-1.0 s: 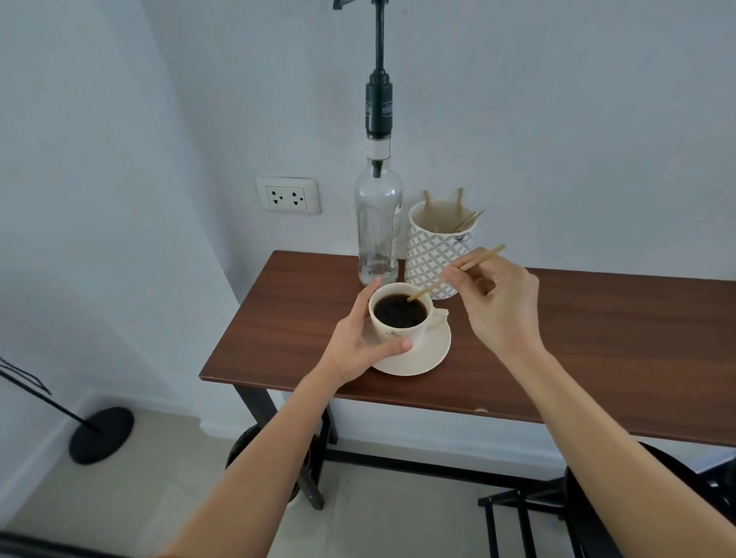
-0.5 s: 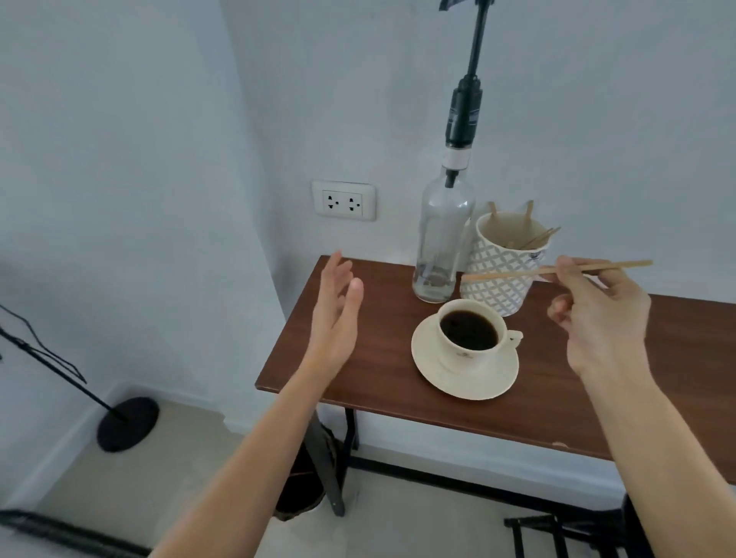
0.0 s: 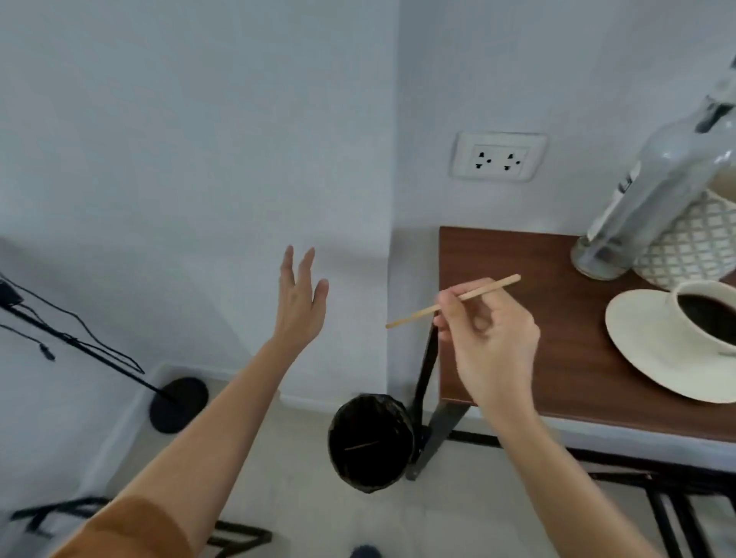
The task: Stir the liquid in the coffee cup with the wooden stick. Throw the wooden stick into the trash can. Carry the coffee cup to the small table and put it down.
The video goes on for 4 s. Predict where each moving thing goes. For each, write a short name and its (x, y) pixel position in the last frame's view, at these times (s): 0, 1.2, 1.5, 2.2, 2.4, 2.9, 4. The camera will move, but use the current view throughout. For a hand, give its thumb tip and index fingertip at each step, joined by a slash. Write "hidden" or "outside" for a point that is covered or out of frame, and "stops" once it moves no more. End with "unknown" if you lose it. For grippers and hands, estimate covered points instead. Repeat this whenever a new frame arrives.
white coffee cup: (706, 322) (706, 322) (706, 322) (706, 322) (702, 326) (719, 360) (709, 418)
white saucer: (681, 346) (681, 346) (681, 346) (681, 346) (676, 356) (689, 387) (678, 438)
left hand: (321, 282)/(311, 255) (421, 264)/(411, 221) (629, 346)/(602, 272) (712, 354)/(658, 288) (715, 353)/(659, 287) outside/(663, 321) (657, 465)/(624, 407)
right hand: (446, 293)/(442, 300) (521, 287)/(521, 278) outside outside outside outside outside

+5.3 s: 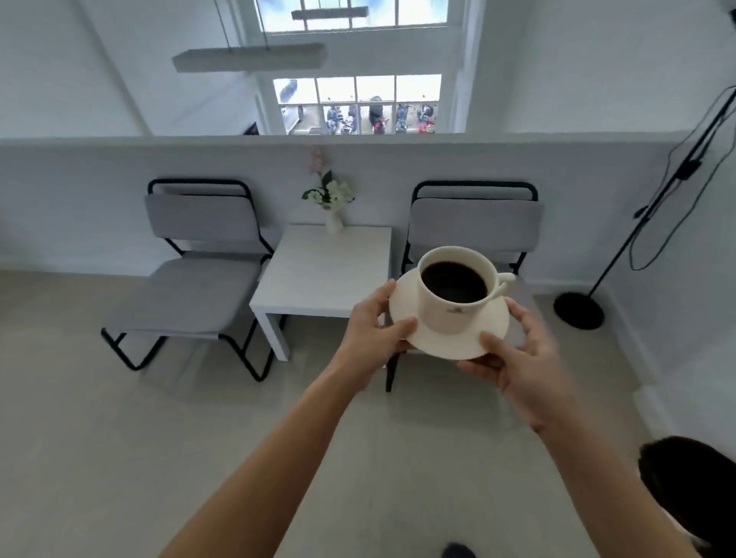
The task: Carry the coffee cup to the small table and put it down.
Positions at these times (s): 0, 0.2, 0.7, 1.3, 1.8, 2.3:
white coffee cup: (454, 289) (368, 266) (292, 221) (291, 215) (309, 245) (322, 269)
white saucer: (450, 315) (374, 293) (303, 247) (300, 239) (317, 268) (327, 289)
left hand: (414, 323)/(416, 289) (335, 300)/(324, 266) (270, 240)/(257, 221) (267, 222)/(266, 208) (291, 247)/(291, 238) (304, 269)/(306, 260)
right hand: (480, 339)/(495, 301) (393, 301)/(401, 268) (311, 239)/(313, 214) (294, 223)/(302, 204) (315, 251)/(326, 240) (325, 273)/(336, 265)

